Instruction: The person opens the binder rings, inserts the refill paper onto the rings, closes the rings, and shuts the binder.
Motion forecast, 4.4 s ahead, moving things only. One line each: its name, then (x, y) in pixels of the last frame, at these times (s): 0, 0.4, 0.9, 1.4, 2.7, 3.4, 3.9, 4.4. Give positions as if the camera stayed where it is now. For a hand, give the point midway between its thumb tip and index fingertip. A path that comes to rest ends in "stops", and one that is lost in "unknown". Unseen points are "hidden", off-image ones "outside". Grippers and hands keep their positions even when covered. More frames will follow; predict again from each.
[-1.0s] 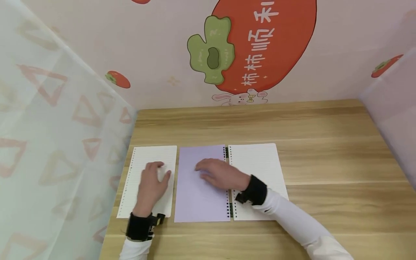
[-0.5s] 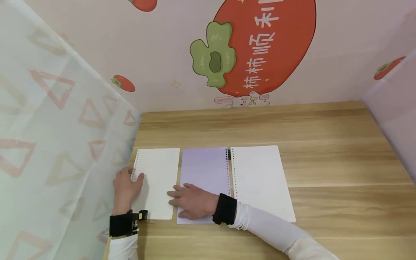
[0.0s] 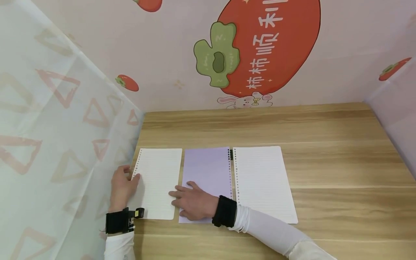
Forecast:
white punched refill sheet: (155, 183) (154, 183) (154, 183) (155, 182) (160, 176) (197, 178) (231, 178) (255, 182)
left hand: (128, 172) (131, 176) (131, 177) (129, 176) (136, 168) (170, 174) (203, 178) (221, 182)
right hand: (173, 211) (173, 211) (173, 199) (173, 208) (187, 165) (215, 164) (249, 161) (272, 167)

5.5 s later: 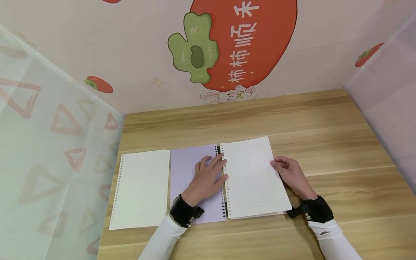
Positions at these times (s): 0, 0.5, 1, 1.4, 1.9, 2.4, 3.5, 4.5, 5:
white punched refill sheet: (142, 188) (142, 188) (142, 188) (142, 188) (142, 188) (142, 188) (139, 190) (155, 192) (174, 187)
left hand: (223, 168) (231, 193) (231, 214) (230, 213) (178, 185) (123, 180) (114, 182) (130, 180) (149, 179)
right hand: (268, 162) (269, 163) (273, 163) (266, 158) (208, 174) (169, 212) (162, 229) (178, 191) (196, 184)

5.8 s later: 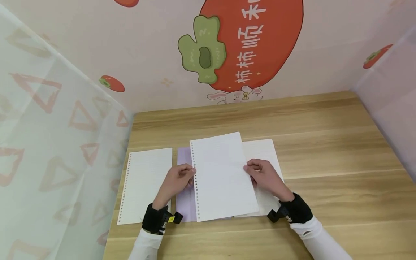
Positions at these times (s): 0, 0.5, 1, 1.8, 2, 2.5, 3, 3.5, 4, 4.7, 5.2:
white punched refill sheet: (222, 177) (242, 177) (253, 178) stops
left hand: (193, 173) (213, 173) (223, 174) (225, 165) (228, 164) (229, 164) (229, 163) (229, 164) (233, 197) (236, 212) (225, 199)
right hand: (241, 169) (262, 169) (272, 172) (274, 172) (274, 172) (276, 172) (276, 171) (276, 170) (275, 172) (280, 169) (256, 160)

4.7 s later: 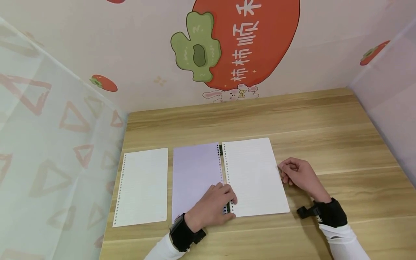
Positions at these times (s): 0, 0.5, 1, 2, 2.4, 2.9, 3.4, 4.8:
white punched refill sheet: (143, 186) (143, 186) (143, 186) (143, 186) (143, 185) (140, 183) (142, 177) (212, 172)
left hand: (232, 212) (222, 199) (170, 175) (116, 180) (115, 181) (117, 183) (121, 177) (182, 172)
right hand: (277, 168) (252, 159) (207, 171) (159, 230) (160, 232) (160, 231) (166, 194) (231, 165)

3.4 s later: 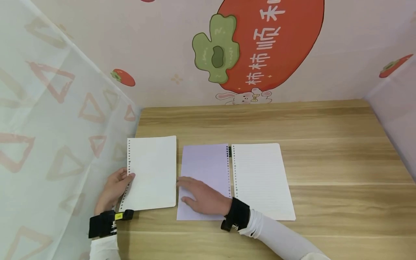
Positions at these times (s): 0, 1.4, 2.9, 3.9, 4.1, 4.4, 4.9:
white punched refill sheet: (151, 173) (222, 173) (261, 178) stops
left hand: (131, 170) (192, 170) (226, 165) (236, 165) (236, 165) (236, 164) (235, 161)
right hand: (176, 191) (241, 168) (280, 175) stops

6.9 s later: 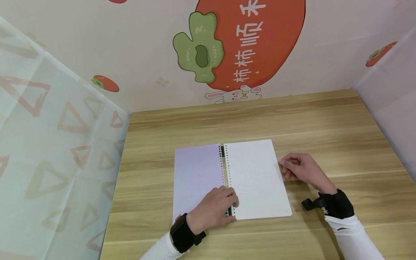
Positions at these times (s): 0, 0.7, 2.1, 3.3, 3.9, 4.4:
left hand: (234, 216) (214, 152) (217, 147) (217, 147) (219, 157) (219, 157)
right hand: (279, 164) (240, 147) (222, 145) (223, 146) (224, 155) (224, 156)

